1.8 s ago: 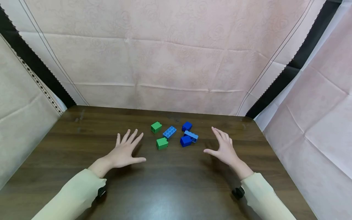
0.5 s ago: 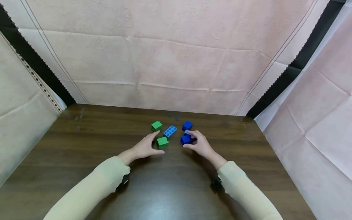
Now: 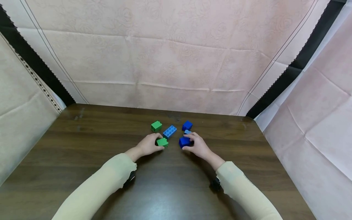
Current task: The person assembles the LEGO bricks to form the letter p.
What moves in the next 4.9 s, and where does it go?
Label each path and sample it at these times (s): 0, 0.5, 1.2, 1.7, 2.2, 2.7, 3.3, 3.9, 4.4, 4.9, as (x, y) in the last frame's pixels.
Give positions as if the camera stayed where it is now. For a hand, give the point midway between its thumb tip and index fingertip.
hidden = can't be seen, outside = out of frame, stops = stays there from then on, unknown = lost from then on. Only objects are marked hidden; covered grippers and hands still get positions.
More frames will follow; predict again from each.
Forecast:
green square LEGO brick: (162, 143) (162, 145) (163, 146) (162, 150) (164, 154) (164, 154) (165, 154) (168, 155) (170, 156) (172, 158)
dark blue square LEGO brick: (184, 142) (186, 146) (195, 143) (198, 143) (197, 143) (194, 142) (188, 142) (182, 143) (178, 145) (174, 150)
left hand: (163, 143) (162, 145) (162, 146) (160, 151) (161, 155) (164, 155) stops
right hand: (182, 142) (183, 146) (192, 143) (195, 143) (194, 143) (190, 143) (186, 142) (179, 143) (175, 146) (172, 151)

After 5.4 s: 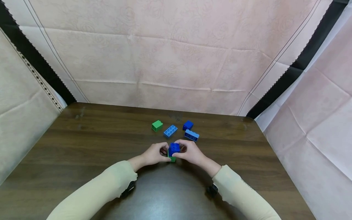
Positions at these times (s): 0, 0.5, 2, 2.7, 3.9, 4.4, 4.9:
right hand: (171, 150) (170, 151) (170, 148) (171, 150) (174, 148) (193, 131) (194, 131)

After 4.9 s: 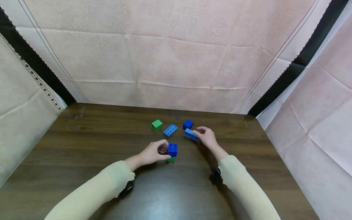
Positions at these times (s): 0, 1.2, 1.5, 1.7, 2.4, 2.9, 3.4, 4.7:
light blue long LEGO brick: (191, 134) (192, 136) (193, 137) (194, 137) (190, 136) (187, 138) (180, 143) (177, 145)
right hand: (193, 130) (191, 135) (192, 136) (191, 137) (186, 136) (182, 137) (174, 142) (171, 146)

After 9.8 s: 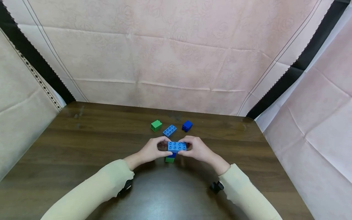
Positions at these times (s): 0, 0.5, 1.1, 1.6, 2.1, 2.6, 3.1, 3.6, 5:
dark blue square LEGO brick: (187, 126) (187, 126) (186, 127) (186, 126) (187, 128) (191, 128) (192, 128) (190, 129) (172, 135)
left hand: (171, 148) (168, 149) (165, 149) stops
right hand: (176, 149) (173, 149) (187, 127) (184, 125) (184, 128) (188, 128) (190, 127) (189, 127) (170, 134)

